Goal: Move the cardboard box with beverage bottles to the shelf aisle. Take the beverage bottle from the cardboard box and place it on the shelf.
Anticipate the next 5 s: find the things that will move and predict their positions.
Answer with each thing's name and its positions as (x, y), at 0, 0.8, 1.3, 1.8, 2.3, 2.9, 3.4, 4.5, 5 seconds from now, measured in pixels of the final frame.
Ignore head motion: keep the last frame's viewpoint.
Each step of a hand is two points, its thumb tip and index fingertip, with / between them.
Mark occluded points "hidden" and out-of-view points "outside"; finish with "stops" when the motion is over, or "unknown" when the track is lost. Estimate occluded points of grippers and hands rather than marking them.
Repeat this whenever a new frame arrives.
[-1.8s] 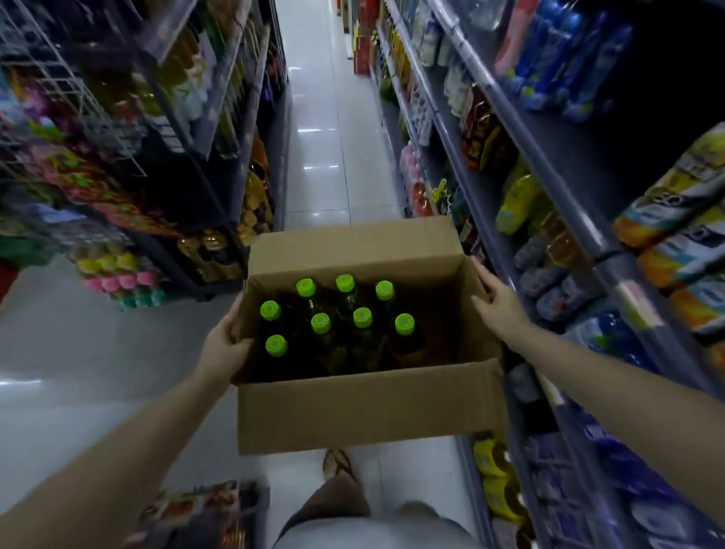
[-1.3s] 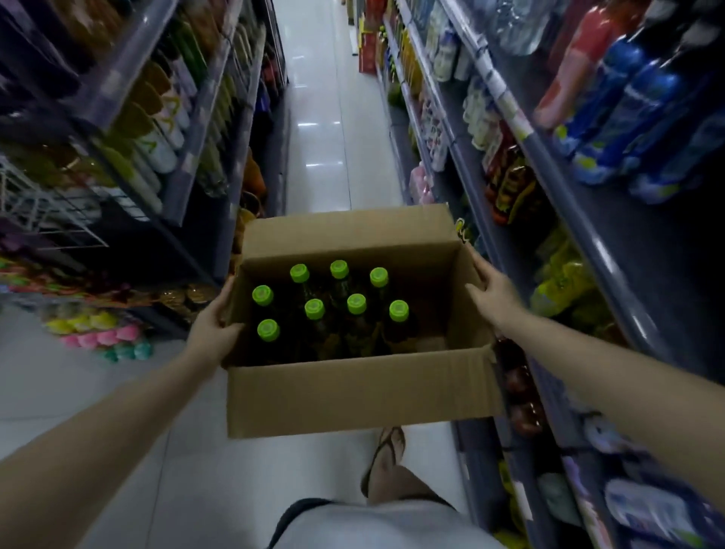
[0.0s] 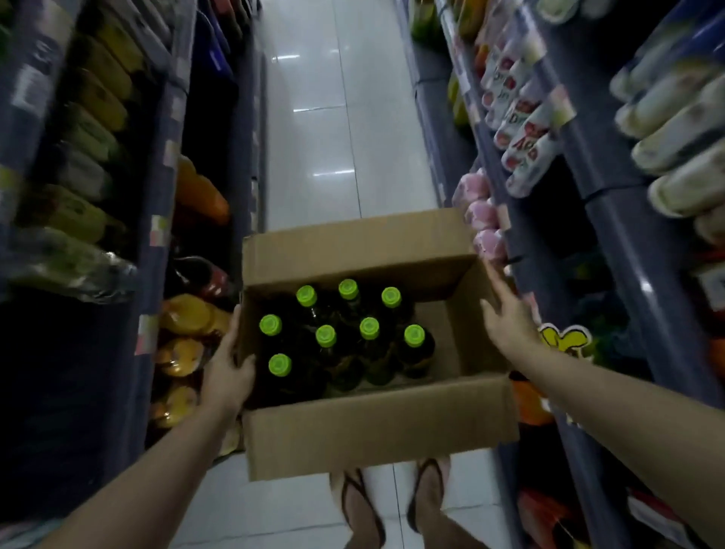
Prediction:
green tea bottle with green cap: (392, 310) (383, 321) (388, 327) (388, 328) (388, 328) (397, 320) (435, 296) hidden hidden
green tea bottle with green cap: (413, 351) (396, 344) (393, 353) (395, 351) (395, 351) (393, 352) (384, 307) hidden hidden
green tea bottle with green cap: (350, 303) (361, 316) (365, 320) (369, 328) stops
green tea bottle with green cap: (312, 309) (342, 318) (344, 322) (348, 325) (348, 325) (348, 325) hidden hidden hidden
green tea bottle with green cap: (335, 355) (351, 343) (349, 356) (349, 356) (350, 355) (350, 355) hidden hidden hidden
left hand: (252, 356)/(238, 305) (309, 340)/(302, 313) (311, 343)/(304, 318) (364, 354)/(364, 343) (402, 356)/(390, 338) (402, 356)/(399, 342) (398, 304)/(395, 287) unknown
right hand: (487, 301)/(490, 260) (431, 320)/(434, 297) (427, 324)/(433, 301) (413, 336)/(416, 313) (389, 333)/(386, 312) (397, 326)/(394, 311) (444, 296)/(447, 271) unknown

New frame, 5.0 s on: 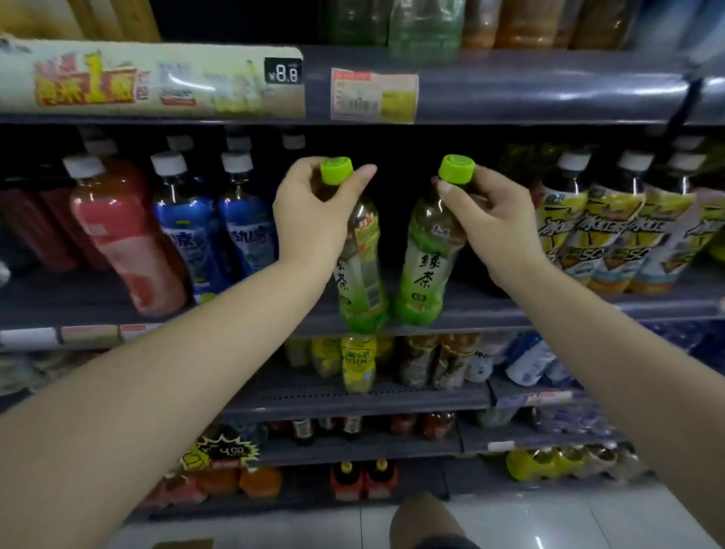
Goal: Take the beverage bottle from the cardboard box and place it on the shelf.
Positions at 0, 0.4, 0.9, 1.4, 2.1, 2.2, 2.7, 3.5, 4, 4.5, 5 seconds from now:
green tea bottle with green cap: (432, 247) (428, 214) (420, 211) (406, 207) (393, 192) (393, 194) (380, 185) stops
green tea bottle with green cap: (356, 251) (367, 221) (363, 212) (362, 205) (355, 191) (356, 192) (340, 186) stops
left hand: (369, 163)/(347, 168) (391, 144)/(359, 144) (374, 227)/(333, 169) (370, 234)/(340, 200) (358, 217)/(332, 191) (360, 218)/(332, 192) (308, 275)/(301, 251) outside outside outside outside
right hand: (441, 183)/(438, 166) (427, 157)/(427, 147) (396, 214)/(446, 163) (392, 242)/(411, 212) (382, 225)/(400, 199) (382, 226)/(404, 197) (338, 258)/(345, 232) outside outside outside outside

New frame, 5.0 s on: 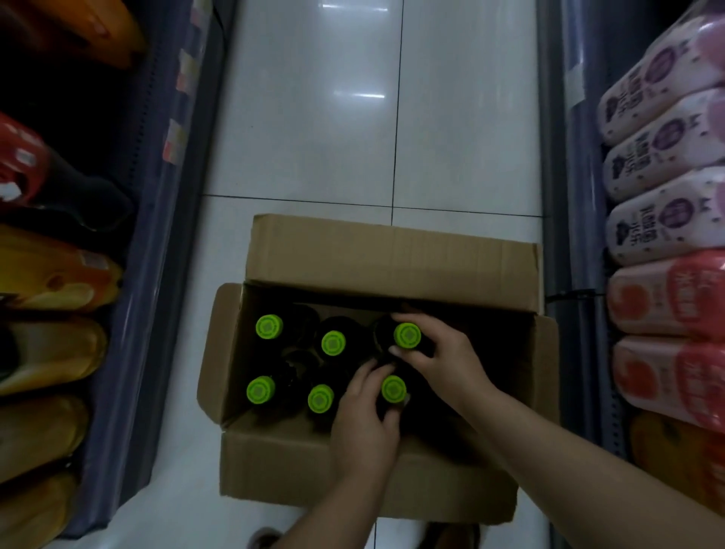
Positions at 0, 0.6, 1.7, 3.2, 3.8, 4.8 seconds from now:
green tea bottle with green cap: (399, 337) outside hidden hidden hidden hidden
green tea bottle with green cap: (391, 388) (520, 425) hidden hidden hidden hidden
left hand: (400, 400)/(399, 361) (637, 451)/(568, 341) unknown

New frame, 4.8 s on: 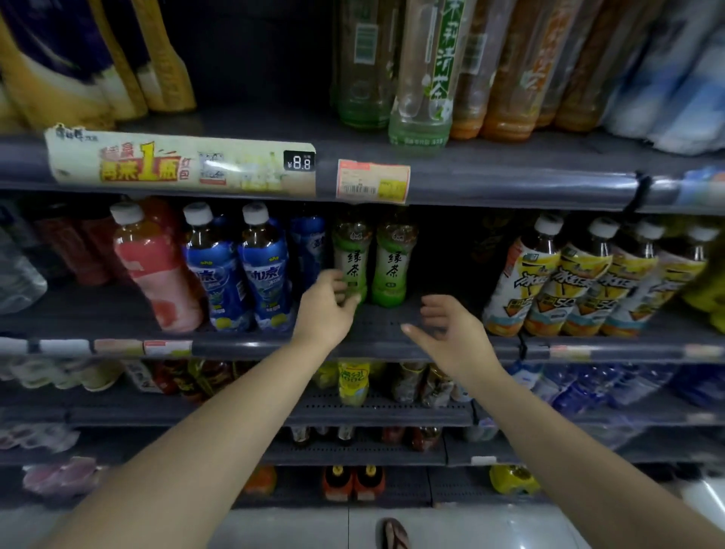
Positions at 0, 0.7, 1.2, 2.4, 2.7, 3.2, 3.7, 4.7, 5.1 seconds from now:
green tea bottle with green cap: hidden hidden outside outside outside outside outside (478, 336) (491, 299)
green tea bottle with green cap: hidden hidden outside outside outside outside outside (417, 327) (442, 287)
left hand: (359, 295)/(344, 272) outside outside outside outside outside outside (438, 262)/(433, 262) (465, 235)/(463, 232)
right hand: (402, 327)/(421, 296) outside/(27, 523) outside outside outside outside outside/(14, 481) (478, 271)/(463, 279) (491, 248)/(485, 251)

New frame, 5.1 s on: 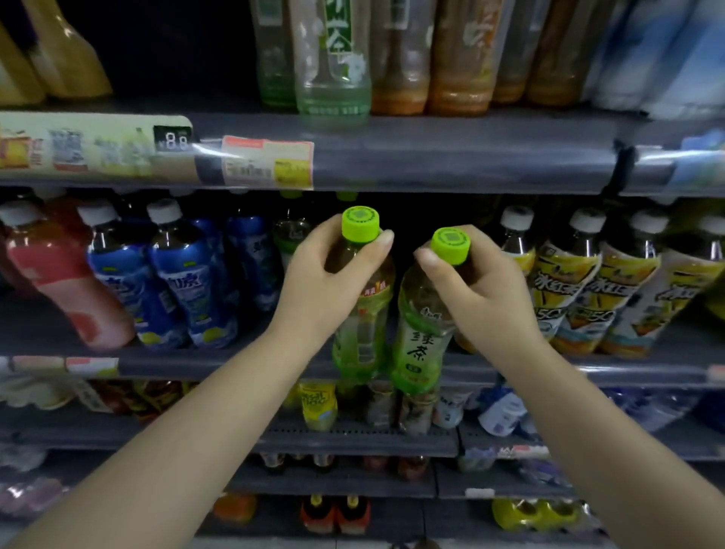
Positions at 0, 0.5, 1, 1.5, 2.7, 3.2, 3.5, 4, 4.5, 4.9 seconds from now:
green tea bottle with green cap: (427, 315) (442, 278) (427, 284) (425, 283) (441, 273) (438, 279) (441, 271) (439, 274) (439, 273) (441, 267)
green tea bottle with green cap: (361, 299) (387, 279) (373, 281) (370, 278) (389, 267) (388, 268) (390, 264) (388, 267) (390, 267) (392, 260)
left hand: (388, 232)/(389, 229) (416, 222)/(407, 208) (400, 264)/(378, 225) (395, 282)/(351, 226) (396, 305)/(368, 287) (389, 328)/(371, 298) (391, 316)/(368, 288) (397, 331)/(378, 303) (398, 329)/(391, 305) (394, 320)/(405, 292)
right hand: (422, 249)/(422, 253) (437, 215)/(440, 220) (413, 226)/(422, 227) (419, 235)/(437, 230) (425, 306)/(461, 286) (428, 331)/(457, 301) (423, 311)/(455, 295) (425, 318)/(448, 301) (425, 332)/(449, 310) (421, 332)/(453, 296)

